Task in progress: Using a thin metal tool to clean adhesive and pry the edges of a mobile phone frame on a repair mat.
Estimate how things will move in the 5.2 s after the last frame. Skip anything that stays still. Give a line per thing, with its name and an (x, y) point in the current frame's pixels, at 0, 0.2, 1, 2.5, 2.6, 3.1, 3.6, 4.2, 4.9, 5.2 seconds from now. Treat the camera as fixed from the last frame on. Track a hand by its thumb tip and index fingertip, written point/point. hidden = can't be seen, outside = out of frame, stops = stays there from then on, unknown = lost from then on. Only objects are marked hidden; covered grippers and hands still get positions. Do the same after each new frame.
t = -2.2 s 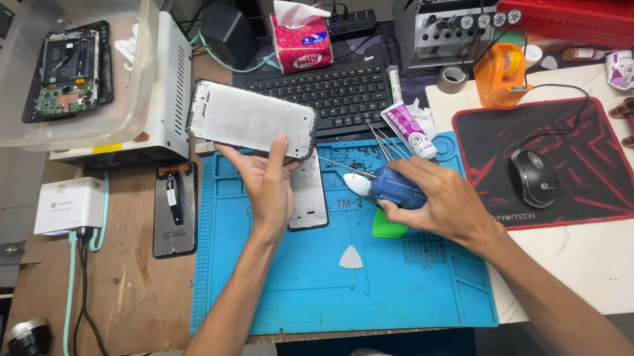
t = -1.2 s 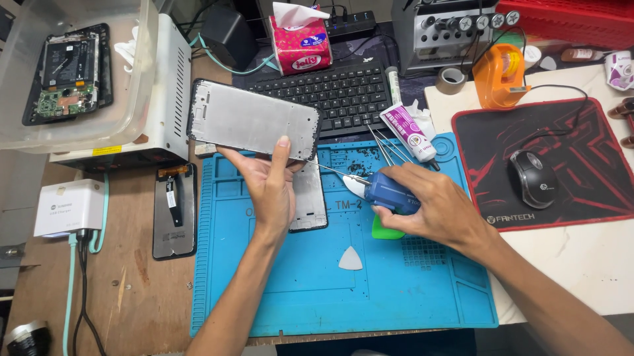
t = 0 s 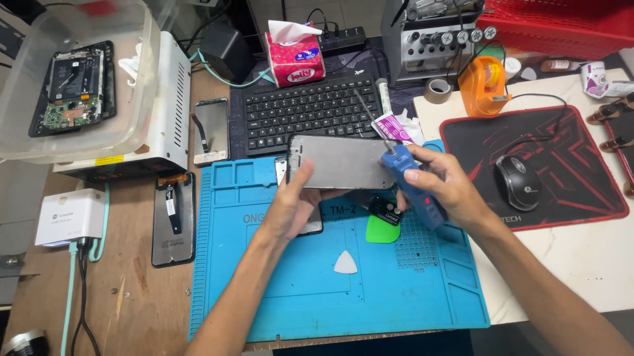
grey phone frame with black rim: (342, 163) (355, 169) (280, 151) (283, 194) (282, 193) (260, 190) (279, 159) (289, 117) (311, 124) (284, 149)
blue rotary glue remover tool: (413, 184) (430, 179) (394, 159) (387, 164) (386, 164) (388, 180) (410, 166) (414, 134) (396, 156) (358, 178)
left hand: (310, 161)/(329, 143) (260, 144)/(358, 154) (257, 113)/(305, 135) (282, 169)/(313, 169) (282, 163)/(312, 175) (275, 156)/(308, 185) (311, 134)/(329, 168) (309, 78)/(340, 89) (316, 118)/(290, 86) (293, 144)/(243, 111)
right hand: (405, 175)/(385, 161) (422, 166)/(397, 155) (375, 169)/(375, 131) (383, 181)/(384, 147) (382, 184)/(384, 149) (393, 195)/(381, 161) (407, 182)/(397, 147) (409, 162)/(408, 122) (381, 177)/(393, 144) (350, 189)/(353, 148)

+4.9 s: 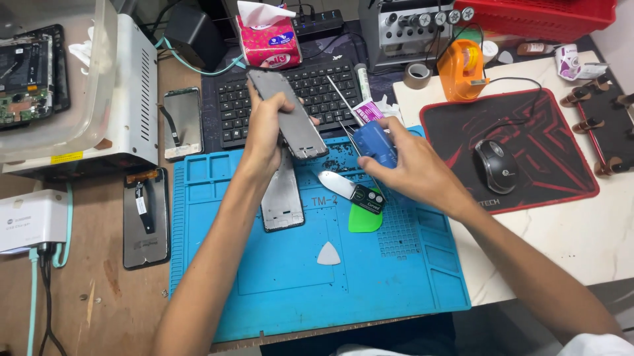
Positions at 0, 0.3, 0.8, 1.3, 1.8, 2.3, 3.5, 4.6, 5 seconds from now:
grey phone frame with black rim: (287, 114) (259, 141) (254, 156) (281, 170) (301, 176) (304, 157) (317, 116) (250, 170) (289, 161)
blue rotary glue remover tool: (374, 145) (335, 170) (304, 152) (337, 168) (337, 168) (337, 168) (337, 168) (306, 152) (393, 103)
black tweezers: hidden hidden hidden hidden hidden (410, 1) outside (307, 128) (411, 85)
left hand: (292, 107)/(264, 73) (268, 136)/(213, 101) (261, 145)/(206, 105) (295, 160)/(247, 114) (311, 166)/(280, 114) (304, 145)/(282, 95) (315, 104)/(300, 77) (255, 151)/(225, 131) (293, 149)/(271, 128)
right hand: (361, 167)/(373, 133) (330, 181)/(332, 138) (310, 162)/(309, 123) (363, 154)/(363, 145) (389, 170)/(389, 162) (400, 3)/outside outside (304, 166)/(312, 144) (381, 127)/(403, 100)

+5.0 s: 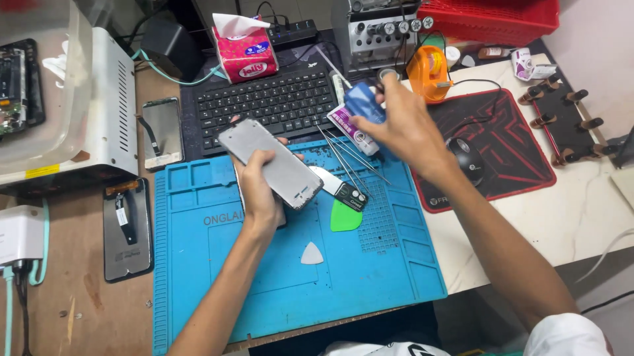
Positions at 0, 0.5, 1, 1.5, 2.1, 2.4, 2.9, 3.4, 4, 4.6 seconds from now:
grey phone frame with black rim: (270, 163) (286, 159) (249, 153) (265, 166) (263, 166) (272, 167) (254, 163) (270, 170) stops
blue rotary glue remover tool: (365, 105) (386, 114) (393, 124) stops
black tweezers: (381, 87) (389, 93) (329, 176) (334, 179) (334, 181) (330, 182) stops
silver phone screen panel: (255, 195) (255, 195) (255, 195) (255, 195) (255, 195) (255, 195) (225, 186) (232, 188) stops
left hand: (274, 151)/(252, 132) (291, 152)/(295, 128) (263, 154)/(260, 123) (278, 151)/(271, 151) (275, 163)/(271, 165) (279, 149)/(273, 152) (262, 155)/(255, 156) (281, 158)/(275, 161) (285, 154)/(279, 158) (289, 147)/(280, 151)
right hand: (356, 127)/(375, 102) (376, 127)/(397, 110) (318, 159)/(325, 185) (319, 178)/(322, 178) (318, 178)/(322, 181) (313, 177)/(314, 178) (318, 176)/(321, 178) (317, 181)/(320, 182) stops

